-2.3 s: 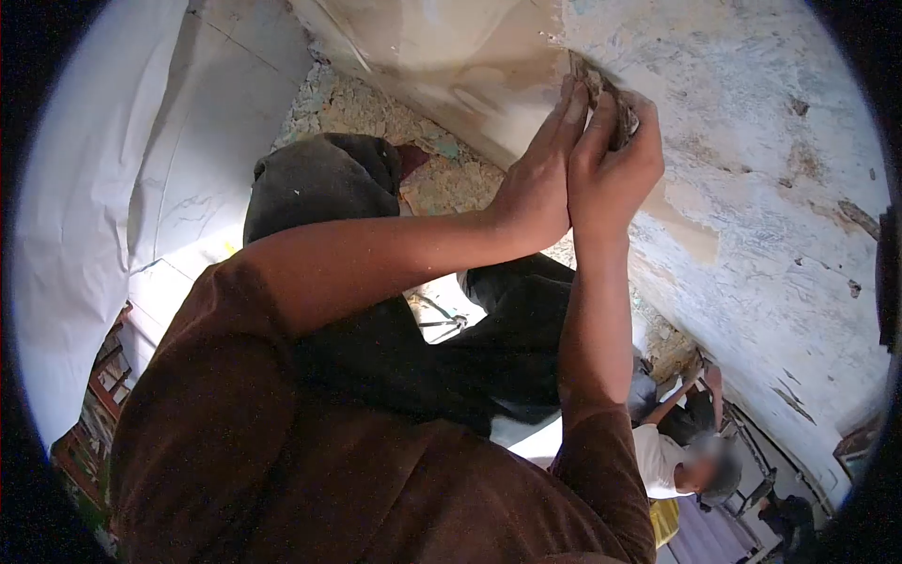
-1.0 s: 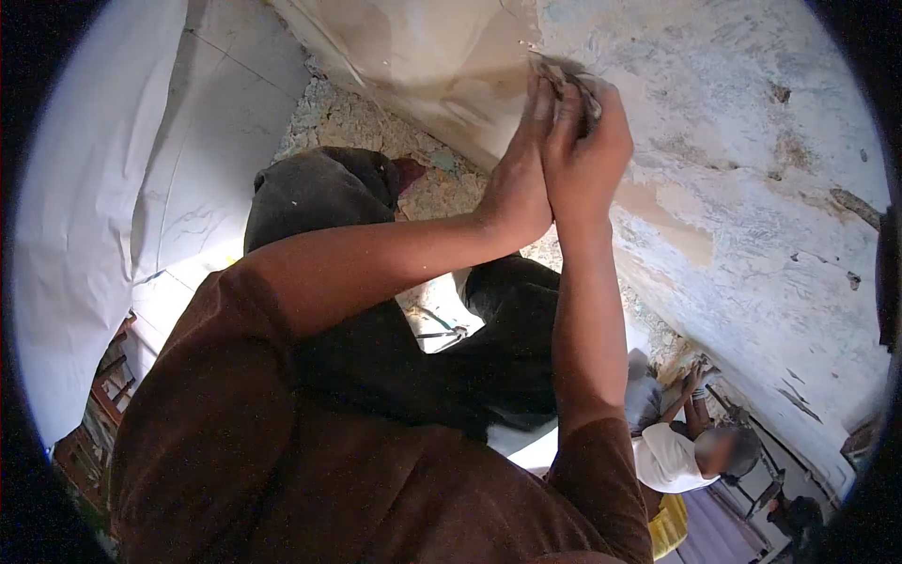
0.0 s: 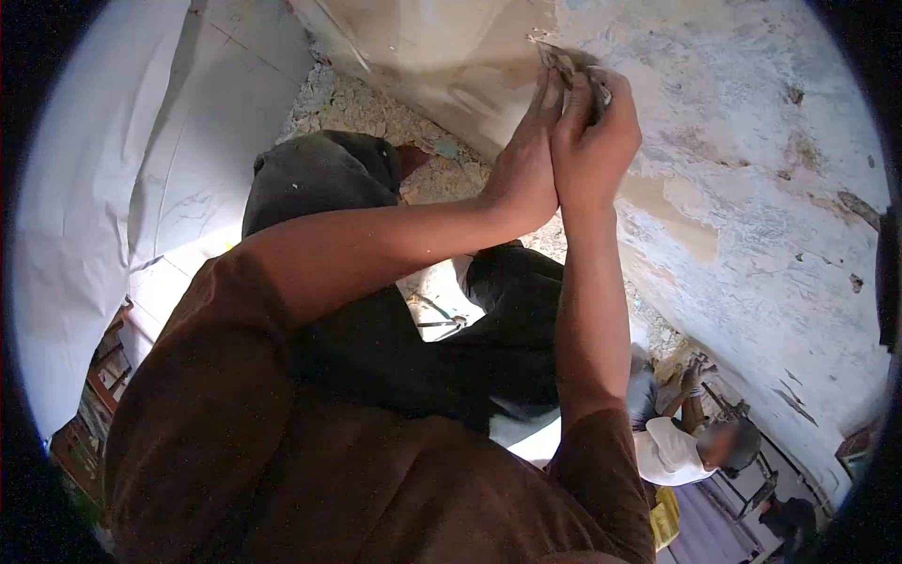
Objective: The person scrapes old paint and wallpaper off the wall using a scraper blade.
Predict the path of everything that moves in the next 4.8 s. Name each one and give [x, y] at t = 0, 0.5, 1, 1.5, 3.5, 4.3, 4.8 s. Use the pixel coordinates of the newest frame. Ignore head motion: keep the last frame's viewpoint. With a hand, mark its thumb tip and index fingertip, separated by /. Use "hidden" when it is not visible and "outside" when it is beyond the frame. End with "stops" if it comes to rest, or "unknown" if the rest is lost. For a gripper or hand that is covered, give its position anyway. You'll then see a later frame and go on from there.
metal scraper blade: [572, 72] [599, 86] [583, 77] [600, 92] [578, 97] [560, 83] [566, 85]
left hand: [588, 157]/[568, 79] [593, 166]/[587, 85] [590, 163]/[574, 82] [600, 169]/[594, 82] [548, 181]/[530, 127] [575, 148]/[545, 71] [580, 160]/[557, 75]
right hand: [577, 86]/[581, 70] [594, 97]/[601, 82] [585, 92]/[591, 77] [602, 103]/[606, 92] [574, 142]/[582, 118] [570, 101]/[563, 95] [571, 109]/[562, 96]

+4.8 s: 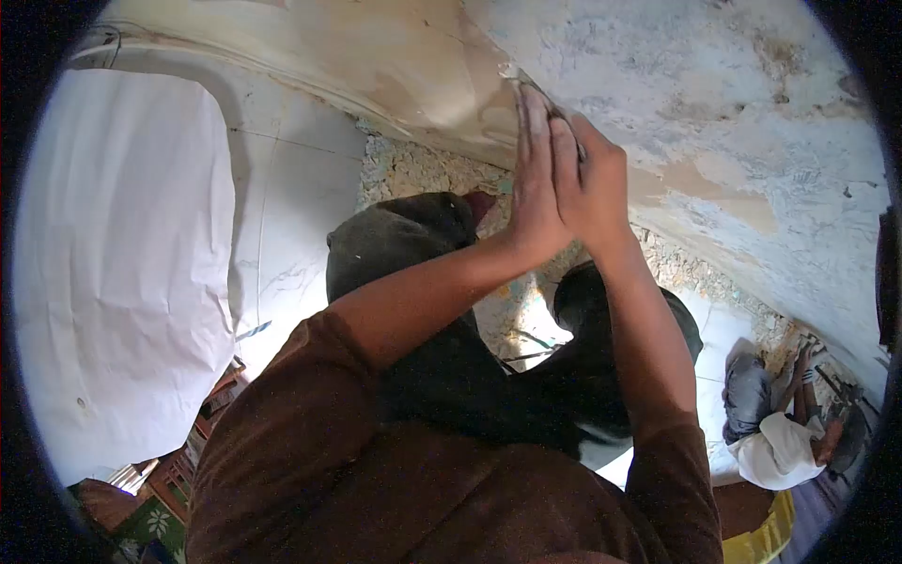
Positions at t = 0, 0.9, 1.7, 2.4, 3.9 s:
left hand: [595, 170]/[537, 98] [593, 163]/[539, 93] [594, 161]/[545, 90] [594, 160]/[550, 89] [593, 151]/[533, 82]
right hand: [557, 127]/[549, 116] [560, 115]/[554, 109] [562, 116]/[555, 108] [567, 109]/[557, 97] [573, 111]/[565, 103]

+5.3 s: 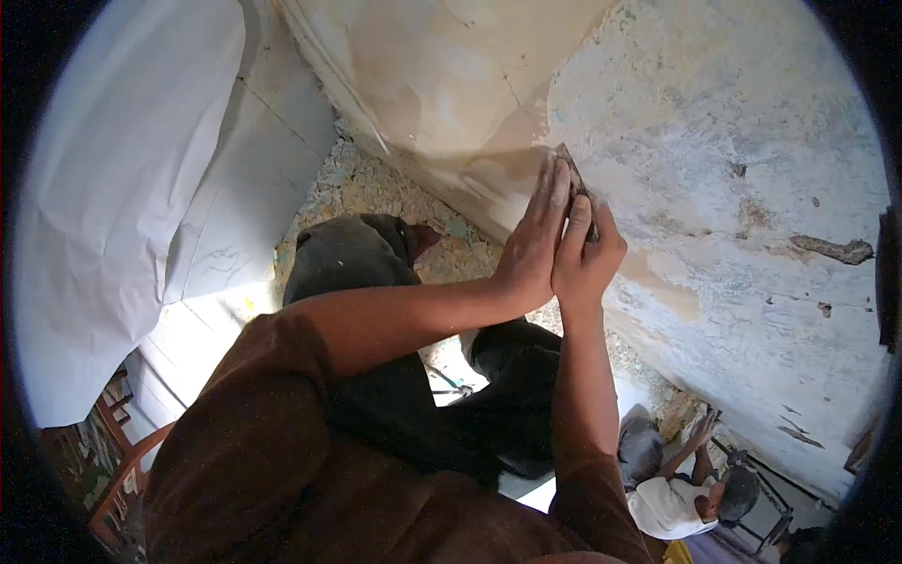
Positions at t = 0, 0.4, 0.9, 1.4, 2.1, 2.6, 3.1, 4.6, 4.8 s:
metal scraper blade: [578, 183] [567, 171] [563, 166] [571, 178] [566, 171] [567, 168] [569, 177] [560, 170] [564, 169]
right hand: [582, 195]/[574, 181] [573, 187]/[569, 174] [569, 179]/[565, 169] [578, 189]/[573, 176] [572, 187]/[567, 176] stops

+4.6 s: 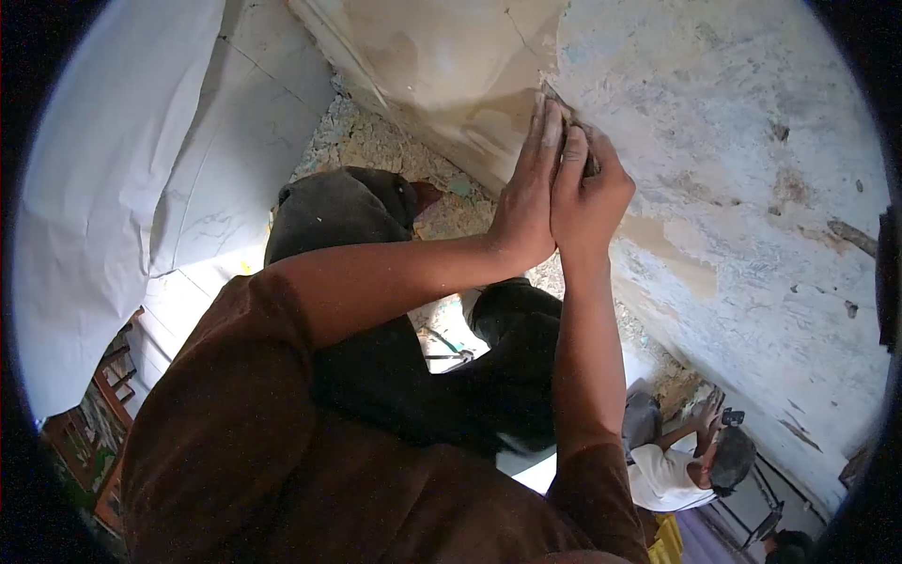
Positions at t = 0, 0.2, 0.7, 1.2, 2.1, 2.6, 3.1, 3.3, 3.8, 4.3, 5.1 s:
metal scraper blade: [571, 118] [575, 117] [576, 121] [576, 124] [584, 124] [583, 121] [583, 116] [586, 118] [591, 122] [583, 117] [571, 113]
left hand: [574, 190]/[559, 116] [576, 187]/[564, 110] [577, 188]/[564, 113] [577, 187]/[558, 109] [578, 181]/[559, 101] [591, 193]/[560, 108] [581, 181]/[563, 101] [582, 176]/[567, 96] [585, 181]/[569, 97] [585, 187]/[570, 109] [582, 185]/[571, 109]

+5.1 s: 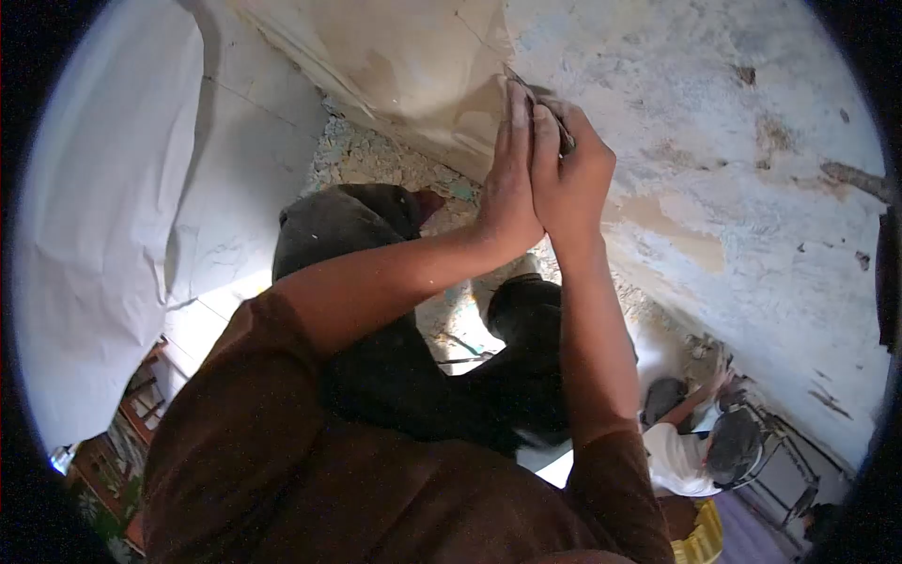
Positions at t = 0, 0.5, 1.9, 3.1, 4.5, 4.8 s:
metal scraper blade: [540, 102] [585, 154] [551, 145] [555, 136] [568, 141] [562, 131]
left hand: [565, 172]/[539, 98] [603, 227]/[566, 139] [556, 205]/[528, 132] [570, 199]/[534, 126] [580, 209]/[552, 128] [578, 202]/[547, 122]
right hand: [548, 117]/[544, 105] [587, 166]/[588, 155] [548, 154]/[546, 135] [549, 153]/[550, 135] [560, 149]/[563, 130] [557, 140]/[562, 120]

